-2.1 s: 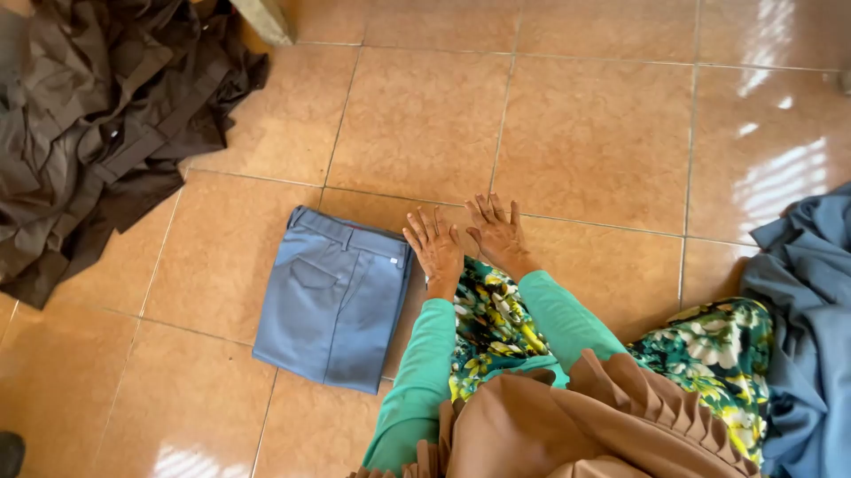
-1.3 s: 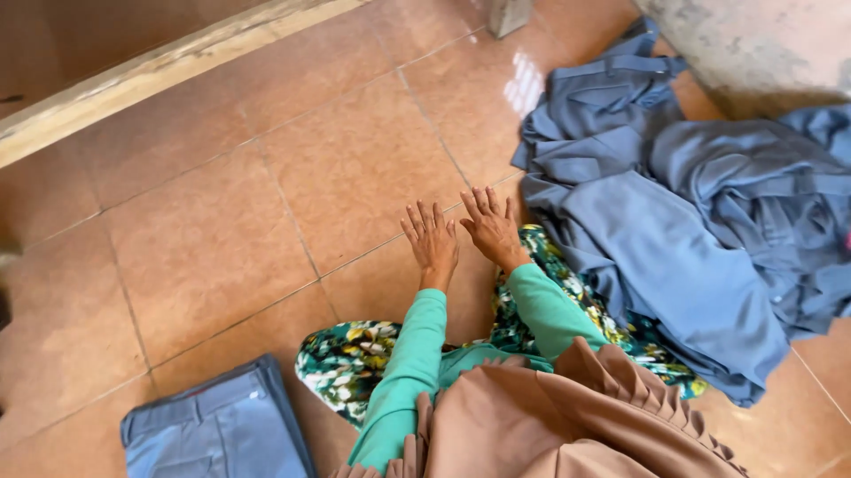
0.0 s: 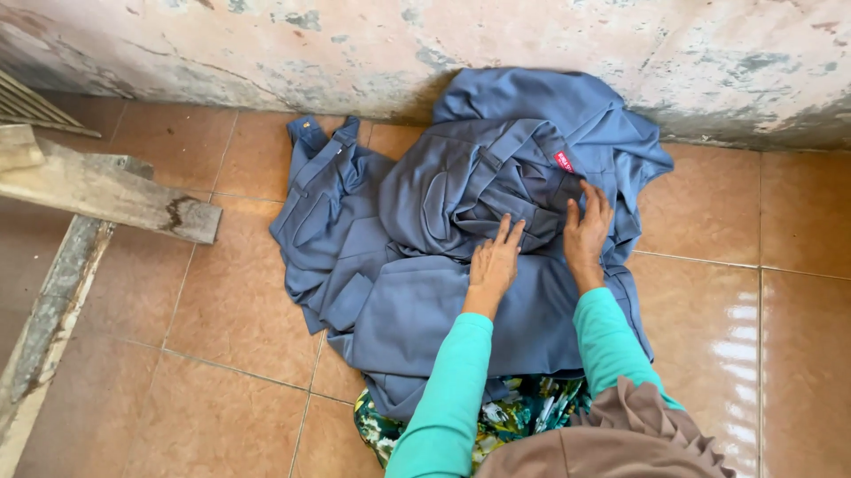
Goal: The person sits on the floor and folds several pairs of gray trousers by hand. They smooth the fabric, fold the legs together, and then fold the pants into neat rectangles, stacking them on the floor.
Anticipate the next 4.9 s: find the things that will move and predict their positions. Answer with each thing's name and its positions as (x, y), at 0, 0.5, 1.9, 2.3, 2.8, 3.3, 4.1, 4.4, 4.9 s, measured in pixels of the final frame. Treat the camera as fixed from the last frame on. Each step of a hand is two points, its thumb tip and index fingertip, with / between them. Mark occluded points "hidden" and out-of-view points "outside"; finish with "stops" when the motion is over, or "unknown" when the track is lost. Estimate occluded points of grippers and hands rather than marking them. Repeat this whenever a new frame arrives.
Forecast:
blue-gray trousers: (492, 183) (496, 190) (409, 275) (425, 269) (402, 282) (382, 304) (305, 425) (296, 449) outside
left hand: (516, 250)/(522, 223) (480, 258)/(470, 253) (317, 455)/(312, 460) (324, 423)/(330, 432) (263, 457)/(234, 457) outside outside outside outside
right hand: (572, 201)/(583, 180) (569, 183)/(583, 157) (319, 418)/(313, 420) (359, 433)/(336, 440) (364, 326)/(357, 323) (359, 385)/(364, 387) outside outside outside

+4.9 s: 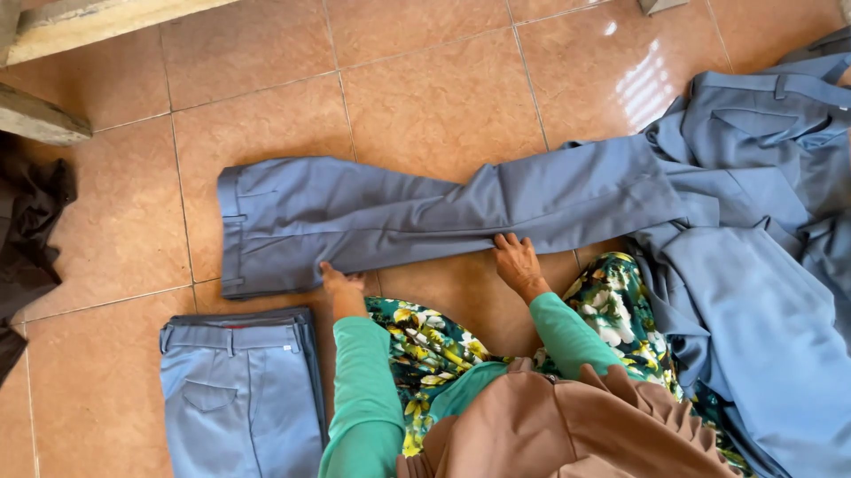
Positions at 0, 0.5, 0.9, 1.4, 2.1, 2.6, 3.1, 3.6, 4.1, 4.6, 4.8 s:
blue-gray trousers: (445, 219) (408, 224) (403, 215) (398, 217) (399, 210) (410, 214) (412, 212) (386, 234) (386, 227) (371, 223) (372, 223)
left hand: (323, 258)/(336, 270) (375, 250)/(384, 265) (358, 246)/(364, 256) (334, 249)/(336, 272) (358, 246)/(373, 259) (353, 247)/(370, 252) (337, 224)/(350, 214) (322, 267)/(300, 298) (431, 264)/(418, 237) (409, 253)/(388, 228) (436, 259)/(422, 235)
right hand: (501, 251)/(498, 257) (530, 231)/(526, 234) (523, 162)/(518, 170) (518, 170)/(543, 149) (537, 156)/(538, 158) (606, 230)/(616, 235) (650, 198)/(643, 191) (565, 280)/(548, 251) (549, 232)/(583, 210) (517, 205)/(534, 190) (525, 210)/(544, 195)

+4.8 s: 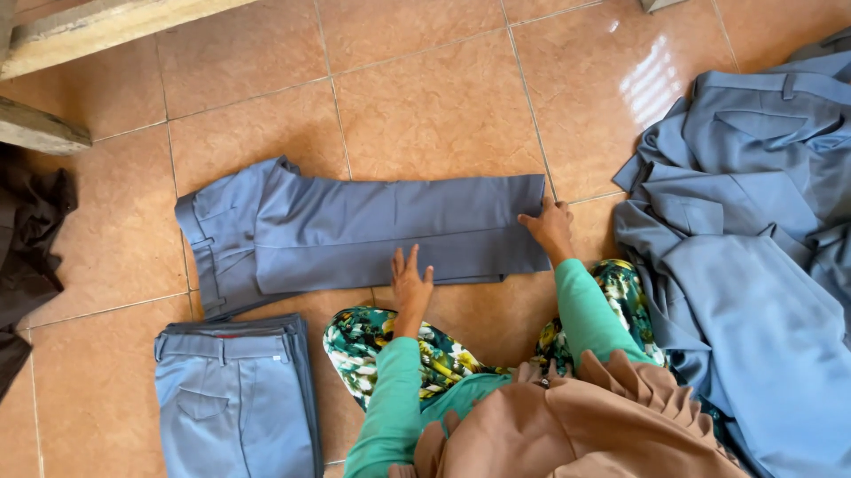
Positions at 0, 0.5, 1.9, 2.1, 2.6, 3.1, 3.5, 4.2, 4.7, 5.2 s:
blue-gray trousers: (366, 234) (358, 237) (359, 238) (364, 236) (385, 228) (412, 231) (447, 236) (405, 241) stops
left hand: (430, 270)/(415, 246) (460, 288)/(463, 279) (401, 275)/(394, 283) (403, 273)/(396, 284) (421, 273)/(424, 281) (448, 282)/(441, 286) (542, 274)/(554, 254) (417, 264)/(400, 251) (425, 241)/(411, 223) (447, 207)/(439, 188)
right hand: (521, 219)/(542, 203) (493, 197)/(503, 191) (528, 245)/(551, 238) (520, 246)/(539, 242) (569, 222)/(579, 213) (642, 205)/(649, 208) (610, 173)/(613, 164) (537, 230)/(537, 220) (516, 227)/(526, 205) (515, 198)/(526, 176)

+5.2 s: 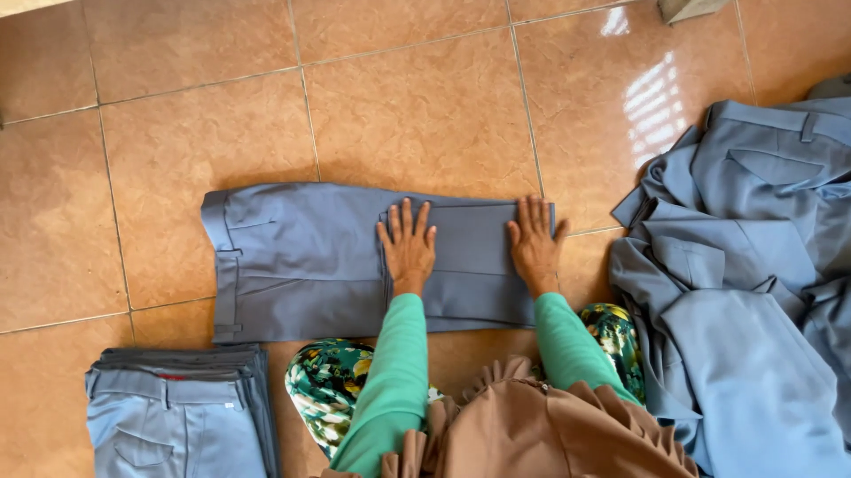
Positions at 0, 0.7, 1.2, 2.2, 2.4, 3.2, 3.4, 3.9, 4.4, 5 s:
blue-gray trousers: (386, 266) (383, 264) (387, 261) (395, 259) (455, 263) (471, 282) (447, 280) (445, 266) (431, 271) (434, 267)
left hand: (434, 227)/(426, 205) (438, 240)/(428, 215) (436, 239)/(421, 214) (440, 305)/(416, 287) (496, 299)/(484, 277) (366, 313)/(356, 301) (360, 328)/(345, 308) (388, 292)/(382, 283) (447, 296)/(440, 269) (395, 285)/(379, 263)
right hand: (509, 222)/(522, 197) (497, 241)/(504, 235) (529, 209)/(538, 184) (553, 276)/(558, 262) (602, 280)/(617, 249) (539, 272)/(557, 236) (471, 277)/(486, 240) (501, 295)/(500, 277) (451, 295)/(451, 270) (432, 275)/(438, 245)

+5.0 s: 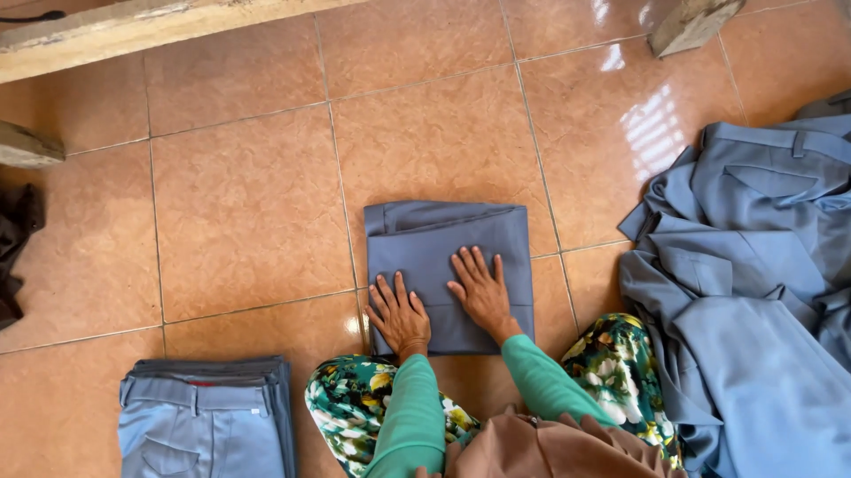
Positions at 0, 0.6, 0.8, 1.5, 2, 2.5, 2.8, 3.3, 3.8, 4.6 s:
blue-gray trousers: (449, 276) (446, 272) (445, 272) (465, 275) (414, 328) (477, 261) (477, 252) (478, 265) stops
left hand: (412, 293)/(397, 272) (410, 291)/(395, 270) (407, 291)/(393, 270) (427, 309)/(404, 305) (388, 359)/(358, 347) (403, 284)/(396, 272) (402, 287)/(388, 285) (402, 297)/(397, 298) (399, 297)/(398, 299) (389, 288)/(389, 295)
right hand: (447, 283)/(452, 255) (468, 291)/(475, 263) (490, 308)/(495, 280) (497, 356)/(504, 303) (498, 359)/(480, 332) (526, 316)/(538, 306) (524, 321)/(541, 300) (548, 309)/(552, 315) (539, 311)/(544, 318) (548, 282)/(545, 290)

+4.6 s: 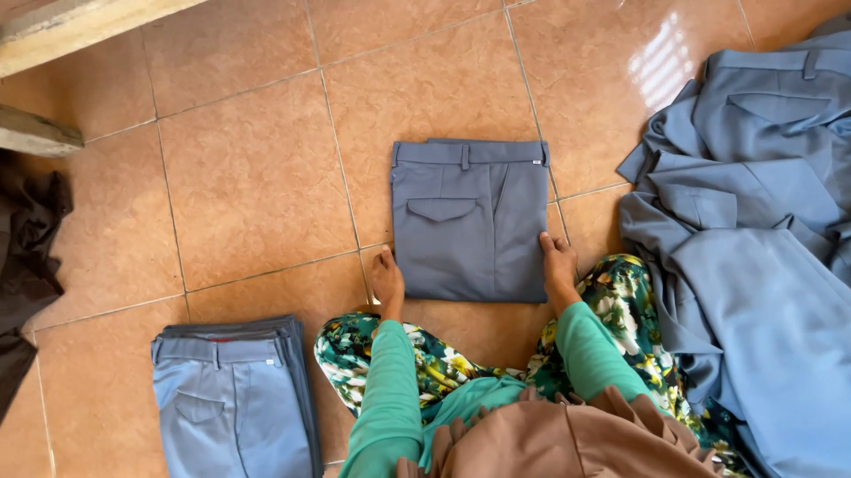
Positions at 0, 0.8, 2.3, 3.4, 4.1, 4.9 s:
blue-gray trousers: (469, 220) (478, 210) (469, 243) (306, 324) (213, 450) (186, 477)
left hand: (385, 246)/(387, 255) (407, 212)/(389, 206) (493, 307)/(472, 311) (309, 359)/(308, 338) (290, 477)/(279, 477) outside
right hand: (543, 233)/(540, 241) (554, 197)/(554, 205) (521, 273)/(537, 277) (362, 198)/(365, 188) (250, 381)/(278, 340) (276, 330)/(285, 307)

